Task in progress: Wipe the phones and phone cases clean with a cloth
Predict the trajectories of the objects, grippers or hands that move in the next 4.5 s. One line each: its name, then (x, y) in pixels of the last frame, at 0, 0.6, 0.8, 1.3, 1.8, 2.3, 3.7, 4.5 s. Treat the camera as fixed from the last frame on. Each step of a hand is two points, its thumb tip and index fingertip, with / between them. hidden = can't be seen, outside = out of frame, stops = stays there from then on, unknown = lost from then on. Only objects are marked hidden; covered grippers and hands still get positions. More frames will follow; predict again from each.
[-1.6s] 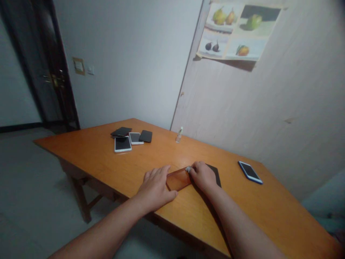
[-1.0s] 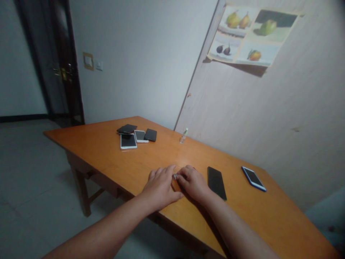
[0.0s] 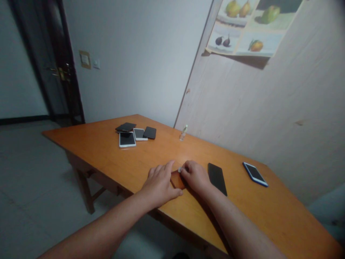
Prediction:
translucent brown phone case: (179, 180) (184, 177) (177, 182) (183, 171) (184, 172) (185, 172) (190, 169) (178, 181)
small gray-white wiping cloth: (180, 170) (191, 167) (178, 174) (176, 178) (178, 181) (180, 185) (175, 178) (179, 173)
right hand: (181, 171)/(182, 173) (191, 169)/(191, 171) (183, 176)/(182, 176) (180, 179)/(177, 181) (183, 183)/(182, 184) (185, 188)/(182, 189) (181, 186)/(175, 189) (183, 175)/(180, 175)

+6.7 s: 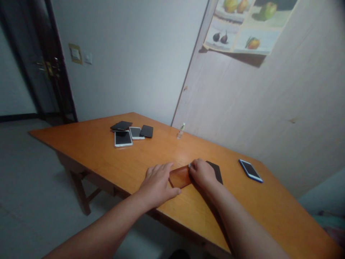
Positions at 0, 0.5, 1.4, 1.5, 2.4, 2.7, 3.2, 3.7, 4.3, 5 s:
translucent brown phone case: (183, 176) (178, 179) (180, 179) (174, 183) (180, 173) (183, 176) (174, 180) (173, 180) (174, 179) (181, 177)
small gray-white wiping cloth: (190, 165) (181, 168) (183, 169) (171, 173) (177, 176) (192, 167) (173, 172) (173, 172) (176, 174) (190, 173)
right hand: (191, 166)/(192, 170) (182, 170)/(183, 173) (184, 170)/(185, 172) (177, 173)/(178, 175) (184, 177)/(182, 178) (196, 168)/(195, 170) (177, 174)/(175, 176) (178, 174)/(177, 175) (183, 178)/(181, 180) (194, 181)/(194, 182)

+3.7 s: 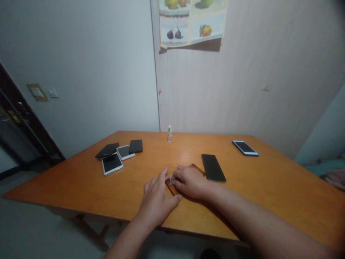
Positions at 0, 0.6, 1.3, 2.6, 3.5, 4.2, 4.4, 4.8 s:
translucent brown phone case: (174, 188) (174, 187) (181, 182) (176, 186) (164, 165) (177, 181) (176, 181) (180, 177)
small gray-white wiping cloth: (172, 180) (175, 180) (188, 174) (175, 179) (197, 154) (184, 170) (187, 168) (192, 164)
left hand: (178, 196)/(168, 170) (178, 195)/(169, 171) (177, 195)/(169, 171) (178, 196)/(169, 171) (158, 174)/(163, 178) (168, 180)/(168, 178) (184, 198)/(172, 178) (180, 195)/(172, 178)
right hand: (177, 179)/(176, 180) (182, 182)/(182, 184) (194, 181)/(195, 182) (178, 176)/(179, 178) (200, 148)/(200, 154) (185, 166)/(186, 168) (180, 175)/(183, 176) (196, 160)/(192, 154)

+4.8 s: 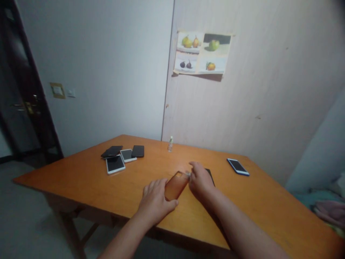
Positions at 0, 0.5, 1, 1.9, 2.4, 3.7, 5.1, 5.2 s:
translucent brown phone case: (177, 185) (173, 174) (168, 183) (171, 185) hidden hidden hidden hidden
small gray-white wiping cloth: (189, 175) hidden hidden hidden hidden (192, 211) (181, 198) (181, 198)
black smartphone: (210, 176) (202, 181) (199, 182) (176, 192) (137, 202) (140, 208) (169, 192) (171, 192)
left hand: (174, 201)/(169, 185) (163, 180)/(165, 189) (161, 183)/(164, 186) (168, 195)/(170, 193) (169, 196)/(170, 200) (166, 192)/(168, 185) unknown
right hand: (193, 172)/(190, 165) (206, 173)/(209, 172) (207, 177)/(213, 179) (193, 184)/(199, 172) (172, 186)/(175, 182) (183, 198)/(183, 202) (175, 188)/(179, 189) (175, 188)/(179, 188)

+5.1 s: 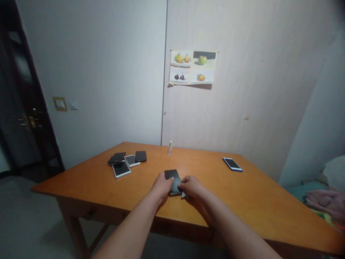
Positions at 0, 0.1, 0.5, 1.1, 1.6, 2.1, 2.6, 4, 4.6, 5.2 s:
small gray-white wiping cloth: (183, 195) (184, 195) (185, 192) (190, 177) (188, 177) (187, 181) (188, 178) (186, 180) (196, 171) (195, 170)
black smartphone: (174, 181) (174, 181) (176, 180) (182, 171) (181, 172) (179, 172) (181, 170) (180, 170) (191, 160) (191, 158)
right hand: (177, 187)/(180, 187) (177, 187)/(180, 187) (177, 181)/(182, 185) (187, 164)/(185, 171) (185, 165)/(184, 171) (182, 170)/(182, 173) (184, 166)/(185, 172) (183, 168)/(182, 172) (196, 159)/(194, 163) (195, 159)/(194, 163)

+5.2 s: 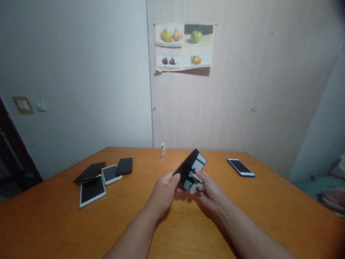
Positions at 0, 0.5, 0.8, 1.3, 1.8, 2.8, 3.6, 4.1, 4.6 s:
small gray-white wiping cloth: (196, 185) (197, 184) (196, 186) (195, 187) (198, 185) (192, 199) (186, 202) (189, 203) (184, 201)
black smartphone: (189, 169) (190, 171) (190, 172) (190, 170) (191, 173) (182, 195) (177, 191) (174, 182) (173, 181)
left hand: (183, 174)/(186, 180) (181, 173)/(187, 182) (185, 179)/(187, 180) (179, 177)/(184, 183) (186, 184)/(186, 182) (183, 176)/(182, 169) (177, 171)/(170, 160) (165, 166)/(164, 164) (171, 174)/(169, 176)
right hand: (195, 169)/(194, 174) (196, 169)/(195, 177) (196, 169)/(194, 178) (194, 170)/(191, 175) (197, 167)/(195, 173) (189, 175)/(186, 169) (182, 181)/(181, 187) (182, 183)/(183, 192) (180, 193)/(182, 189)

